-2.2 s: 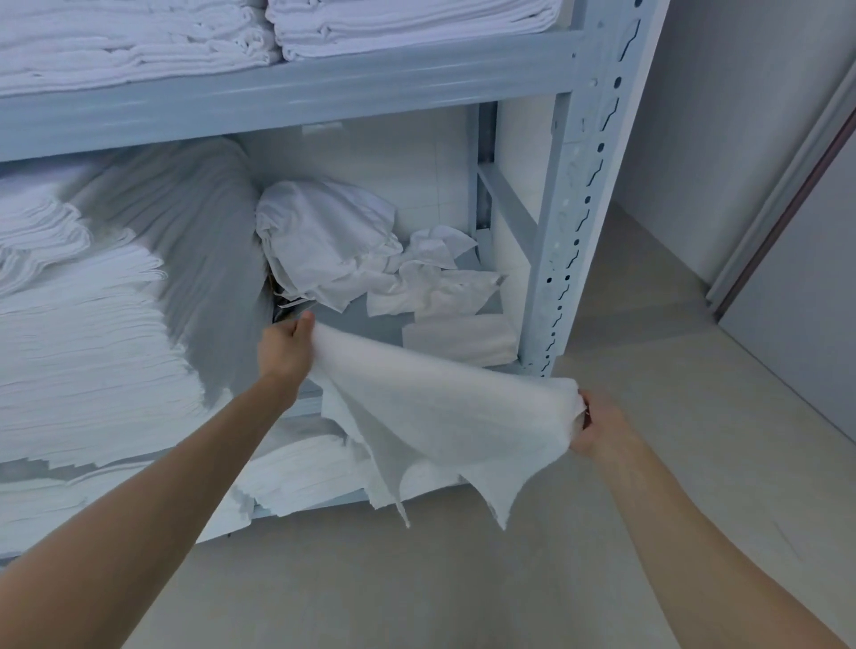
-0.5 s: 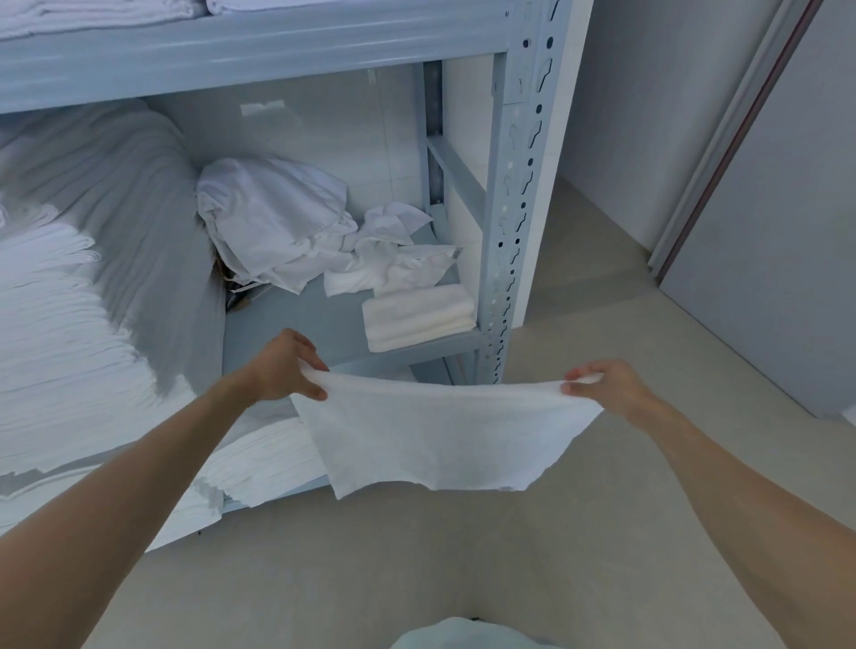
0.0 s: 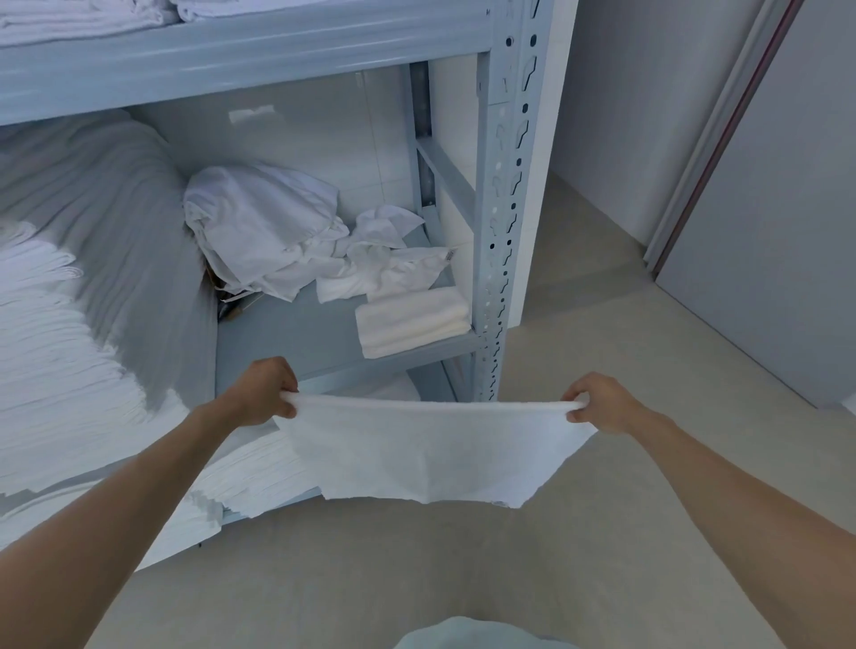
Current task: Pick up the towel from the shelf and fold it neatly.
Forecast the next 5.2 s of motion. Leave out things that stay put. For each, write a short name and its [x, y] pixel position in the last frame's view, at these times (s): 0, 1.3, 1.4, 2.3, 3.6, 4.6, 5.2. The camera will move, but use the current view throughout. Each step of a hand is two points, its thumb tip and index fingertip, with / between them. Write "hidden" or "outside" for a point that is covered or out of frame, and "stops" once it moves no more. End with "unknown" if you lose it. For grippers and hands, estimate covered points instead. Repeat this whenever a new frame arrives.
white towel: [431, 448] [437, 441] [445, 445] [437, 437] [435, 413] [451, 342] [448, 417]
left hand: [294, 410]/[291, 395] [417, 342]/[388, 371] [423, 339]/[395, 366] [418, 366]/[414, 370] [414, 340]/[434, 328] [444, 367]/[434, 337] [426, 328]/[426, 335]
right hand: [571, 420]/[568, 407] [427, 353]/[423, 366] [432, 348]/[423, 359] [430, 351]/[443, 356] [435, 375]/[436, 336] [424, 220]/[418, 229] [478, 368]/[487, 397]

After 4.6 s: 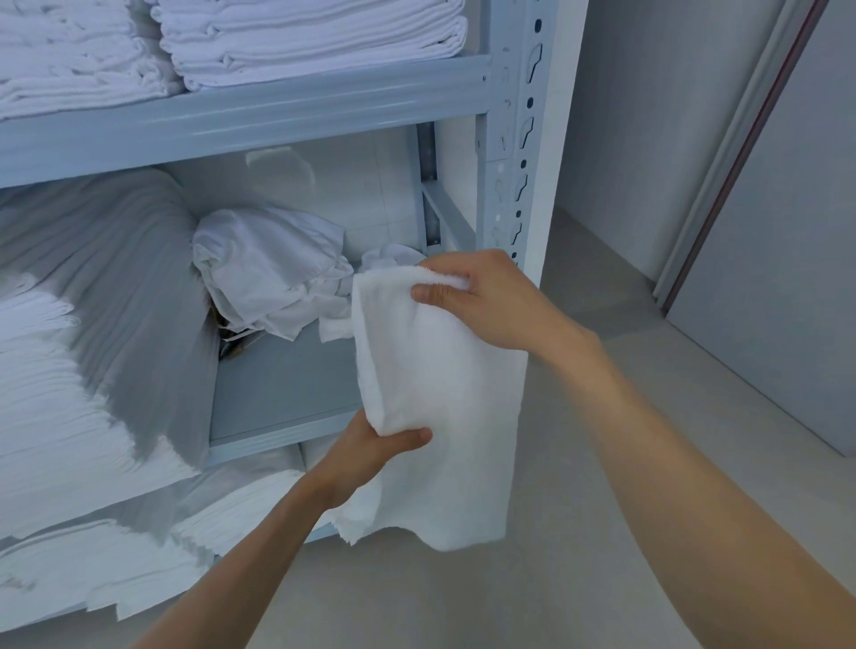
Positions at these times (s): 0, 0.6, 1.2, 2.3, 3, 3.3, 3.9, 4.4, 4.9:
white towel: [441, 408] [442, 479] [429, 418] [425, 457] [406, 353] [381, 332] [407, 372] [403, 394] [403, 367]
left hand: [434, 433]/[426, 398] [418, 386]/[419, 391] [369, 383]/[370, 360] [378, 439]/[373, 418] [318, 259]/[318, 272] [243, 265]/[305, 284] [334, 344]/[350, 342] [336, 381]/[334, 358] [302, 334]/[313, 308]
right hand: [413, 286]/[407, 293] [475, 423]/[485, 454] [509, 381]/[496, 347] [475, 414]/[474, 393] [521, 252]/[460, 288] [442, 311]/[425, 316] [481, 278]/[442, 312] [463, 358]/[451, 349] [480, 335]/[490, 346]

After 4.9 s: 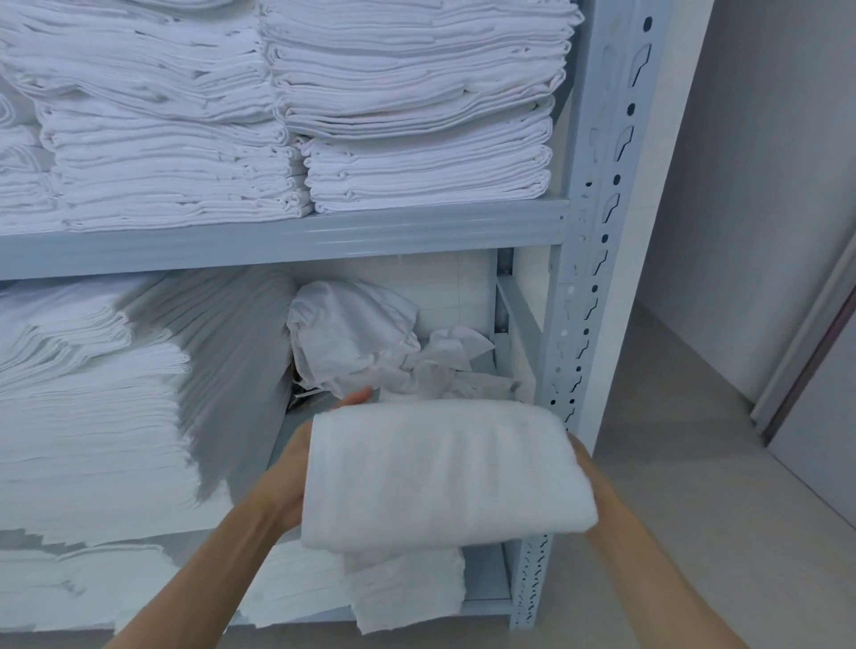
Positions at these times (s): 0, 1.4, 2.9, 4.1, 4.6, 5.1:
white towel: [448, 475] [447, 405] [442, 425] [443, 435] stops
white towel: [444, 368] [444, 368] [444, 368] [400, 352] [323, 345] [272, 364]
left hand: [361, 429]/[375, 402] [409, 386]/[413, 397] [417, 396]/[407, 388] [341, 402]/[346, 398] [333, 341]/[326, 334] [258, 345]/[258, 341]
right hand: [531, 453]/[540, 469] [497, 412]/[502, 413] [469, 416]/[472, 397] [402, 336]/[403, 336] [336, 310]/[322, 308] [274, 323]/[268, 314]

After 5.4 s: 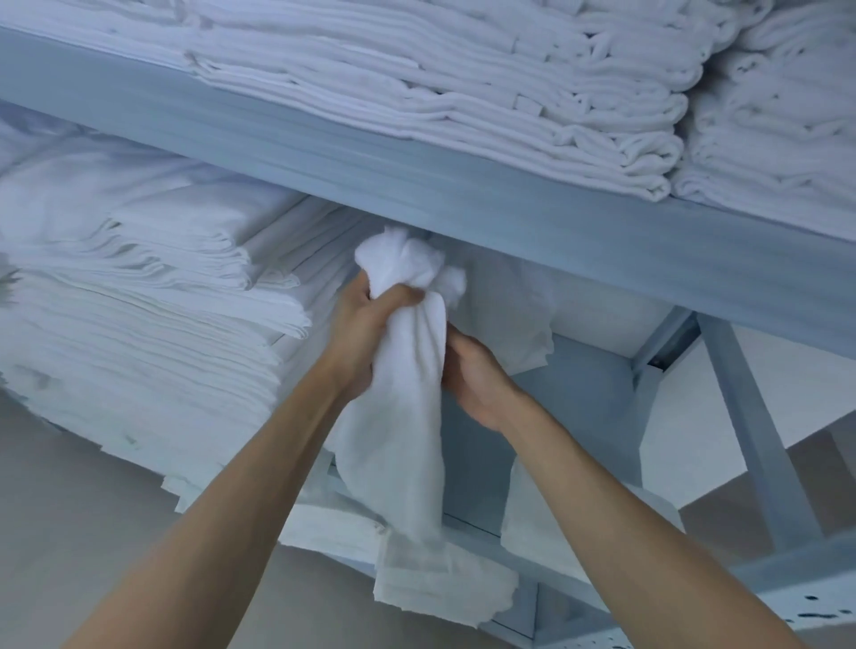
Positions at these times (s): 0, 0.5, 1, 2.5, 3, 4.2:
white towel: [399, 388] [403, 553] outside outside outside outside
left hand: [417, 293]/[414, 284] [476, 387]/[466, 405] outside/[443, 648] [161, 504]/[181, 482] [158, 464]/[174, 451] [214, 613]/[198, 579]
right hand: [430, 314]/[397, 330] [500, 405]/[457, 389] outside outside outside outside

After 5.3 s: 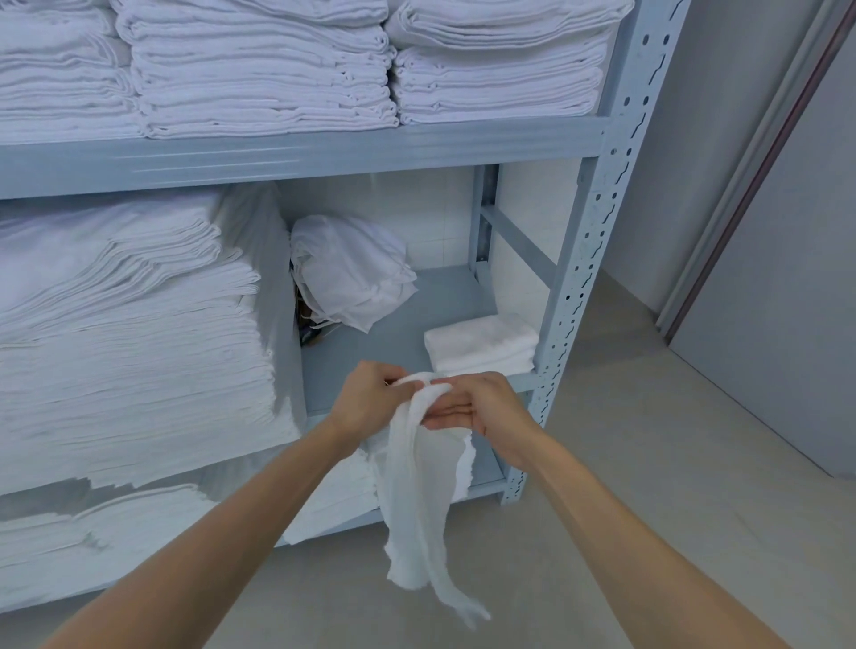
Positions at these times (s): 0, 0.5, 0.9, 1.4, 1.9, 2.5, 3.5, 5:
white towel: [421, 482] [427, 475] [446, 499] [455, 454] [445, 456] [476, 471] [416, 452] [416, 358]
left hand: [420, 383]/[412, 405] [435, 378]/[426, 406] [433, 410]/[435, 407] [409, 394]/[414, 391] [428, 385]/[421, 345] [450, 444]/[460, 456] [371, 401]/[381, 382] [337, 320]/[349, 306]
right hand: [445, 395]/[425, 395] [440, 395]/[443, 402] [440, 409]/[454, 405] [522, 408]/[538, 393] [436, 376]/[466, 386] [474, 326]/[475, 344] [478, 416]/[460, 423] [515, 301]/[499, 299]

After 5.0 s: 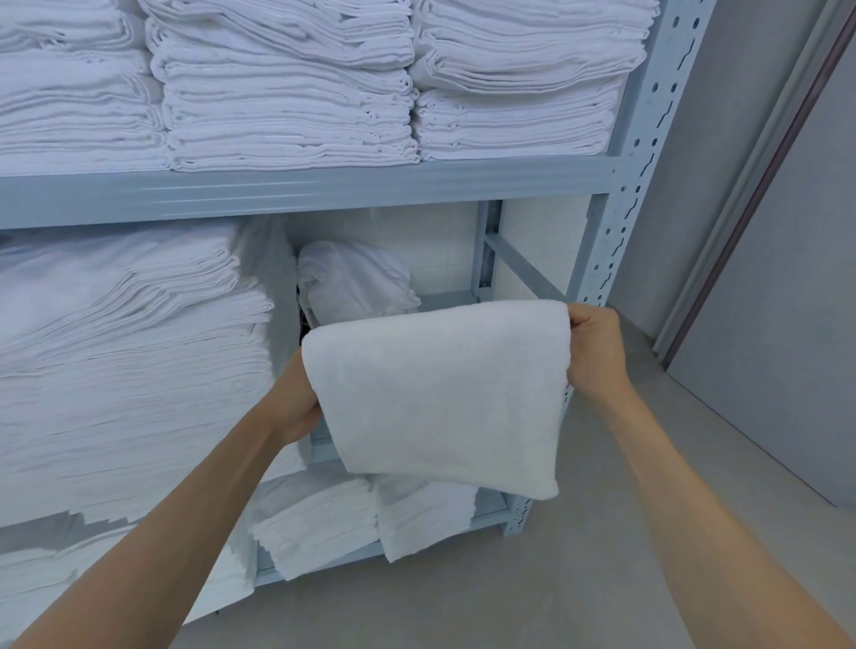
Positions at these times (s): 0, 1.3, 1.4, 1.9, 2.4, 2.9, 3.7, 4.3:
white towel: [441, 395] [469, 441] [477, 463] [482, 443] [491, 423] [532, 414] [500, 379] [485, 346]
left hand: [361, 356]/[372, 341] [354, 383]/[410, 408] [392, 401]/[418, 421] [417, 435]/[421, 412] [399, 373]/[423, 382] [461, 376]/[469, 390] [455, 355]/[451, 375] [449, 332]/[451, 346]

